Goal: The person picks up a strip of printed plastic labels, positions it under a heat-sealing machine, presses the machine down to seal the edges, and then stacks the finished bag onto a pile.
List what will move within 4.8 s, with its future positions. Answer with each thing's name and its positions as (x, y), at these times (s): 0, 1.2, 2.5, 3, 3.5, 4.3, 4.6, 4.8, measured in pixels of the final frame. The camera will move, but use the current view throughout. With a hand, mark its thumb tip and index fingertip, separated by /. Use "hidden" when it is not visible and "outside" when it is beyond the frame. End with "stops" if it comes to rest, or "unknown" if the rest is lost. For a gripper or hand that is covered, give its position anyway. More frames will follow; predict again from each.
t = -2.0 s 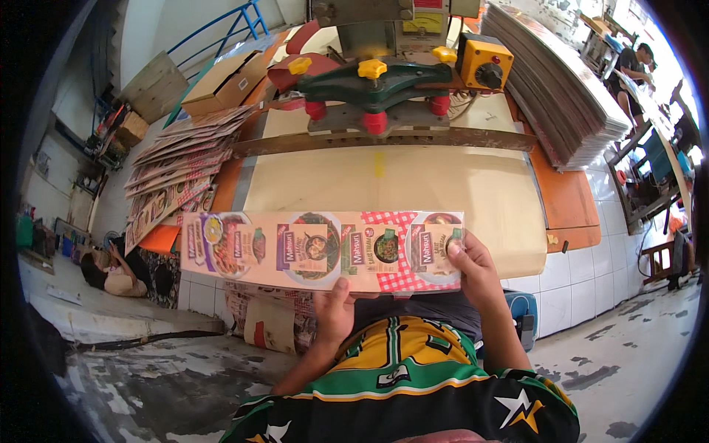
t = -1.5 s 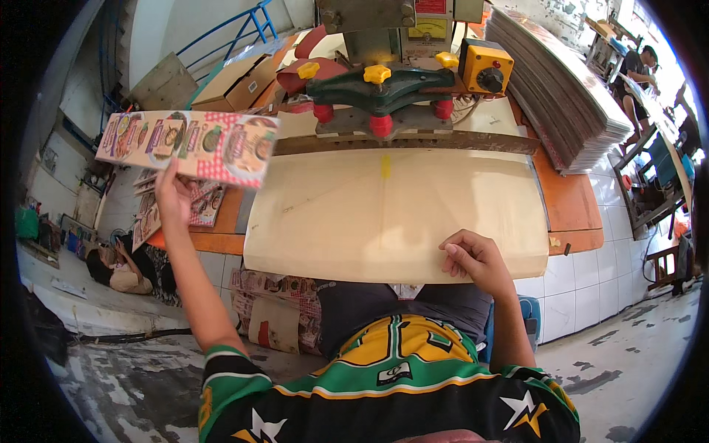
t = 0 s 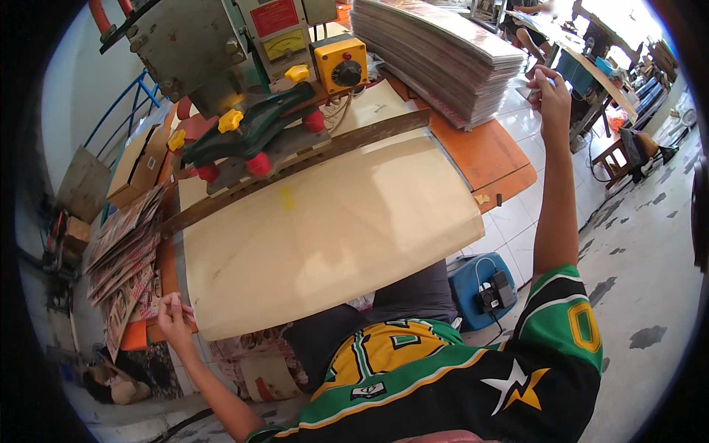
printed plastic label strip: (454, 24) (442, 17) (493, 52) (534, 54) (407, 235) (336, 203) (337, 202) (335, 211)
left hand: (172, 296)/(178, 297) (201, 332)/(208, 332) (197, 333)/(204, 332) (198, 332)/(204, 330) (196, 341)/(213, 289) (169, 252)/(178, 231) (165, 245)/(180, 240) (165, 250)/(179, 248)
right hand: (539, 70)/(534, 69) (523, 36)/(527, 51) (586, 120)/(574, 109) (626, 154)/(619, 141) (574, 166)/(562, 150) (492, 95)/(469, 81) (484, 89)/(468, 82) (482, 99)/(467, 94)

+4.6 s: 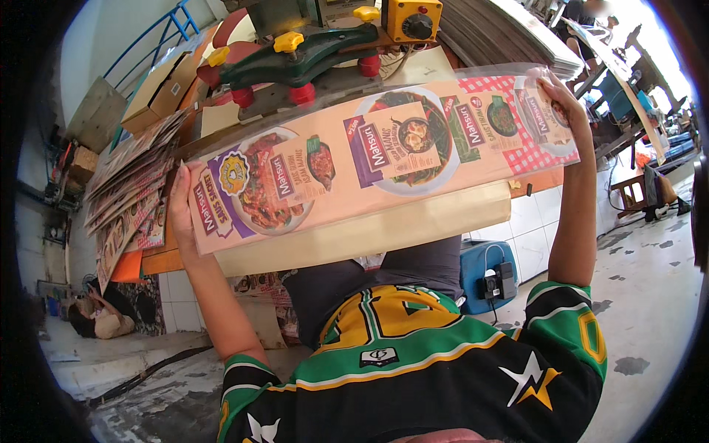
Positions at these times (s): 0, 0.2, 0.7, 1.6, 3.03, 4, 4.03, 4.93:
printed plastic label strip: (382, 150) (379, 158) (365, 167) (348, 166) (335, 146) stops
left hand: (180, 168)/(198, 164) (179, 174)/(195, 173) (185, 176)/(199, 178) (208, 207)/(209, 204) (215, 169)/(213, 165) stops
right hand: (547, 82)/(532, 70) (544, 90)/(529, 80) (527, 97)/(510, 98) (484, 145)/(477, 144) (454, 123)/(453, 119) (459, 124)/(455, 115) stops

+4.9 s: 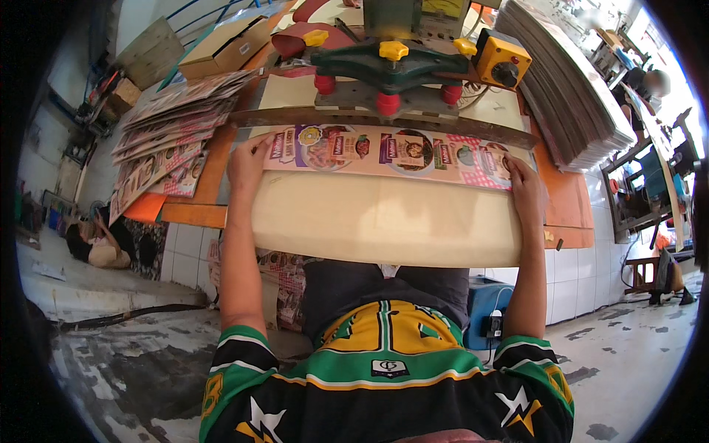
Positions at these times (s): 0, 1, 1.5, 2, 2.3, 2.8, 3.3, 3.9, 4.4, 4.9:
left hand: (269, 137)/(268, 135) (266, 138)/(265, 136) (264, 147)/(264, 142) (260, 164)/(260, 154) stops

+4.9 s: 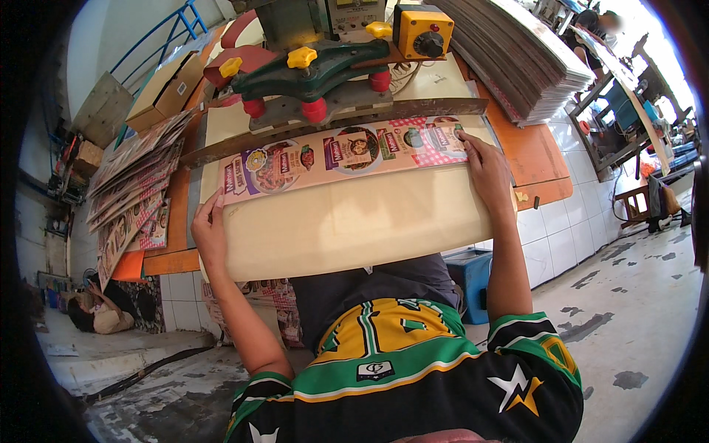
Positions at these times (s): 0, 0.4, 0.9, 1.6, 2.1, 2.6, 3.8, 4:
left hand: (218, 199)/(218, 188) (218, 200)/(218, 188) (219, 198)/(219, 189) (218, 199)/(219, 189) (218, 200)/(218, 188) (218, 200)/(218, 188) (222, 173)/(221, 164) (221, 174)/(221, 164)
right hand: (468, 145)/(464, 134) (468, 144)/(464, 134) (468, 144)/(464, 134) (469, 145)/(464, 134) (468, 145)/(464, 134) (468, 145)/(464, 134) (460, 131)/(461, 124) (460, 131)/(460, 123)

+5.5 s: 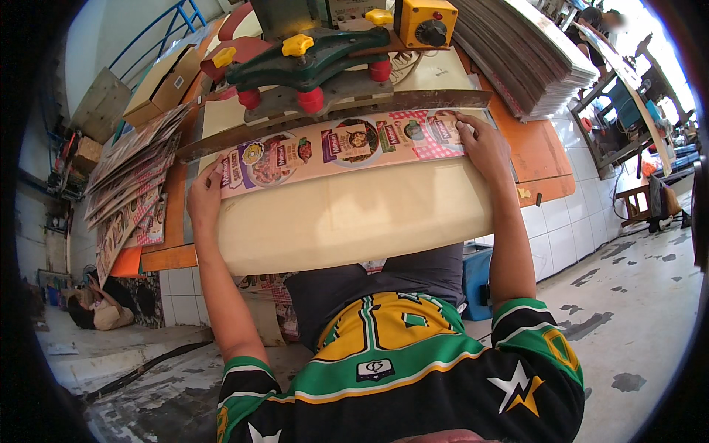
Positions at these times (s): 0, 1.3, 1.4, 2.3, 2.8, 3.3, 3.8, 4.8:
left hand: (219, 166)/(219, 158) (217, 172)/(217, 160) (216, 172)/(217, 160) (215, 172)/(216, 160) (215, 169)/(217, 160) (214, 170)/(215, 163) (202, 174)/(198, 160) (186, 181)/(163, 174)
right hand: (462, 124)/(462, 118) (470, 126)/(466, 119) (470, 126)/(466, 119) (475, 127)/(469, 117) (478, 128)/(470, 119) (479, 128)/(472, 120) (497, 119)/(485, 109) (503, 122)/(488, 128)

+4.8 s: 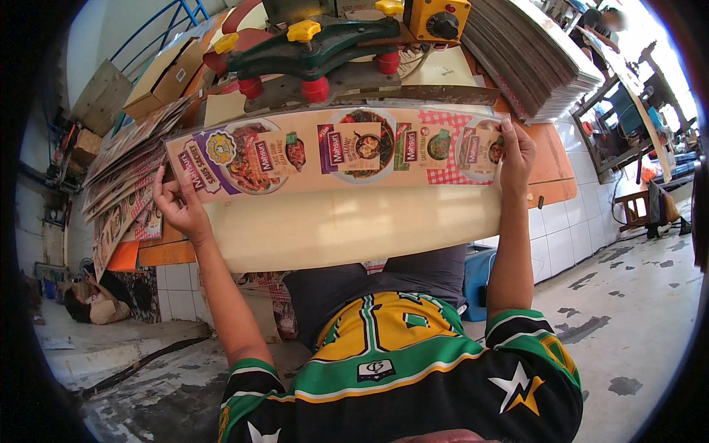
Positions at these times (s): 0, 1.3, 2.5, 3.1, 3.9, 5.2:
left hand: (185, 175)/(162, 168) (182, 173)/(162, 166) (175, 178)/(158, 170) (167, 181)/(156, 170) (169, 183)/(164, 168) (176, 174)/(185, 177)

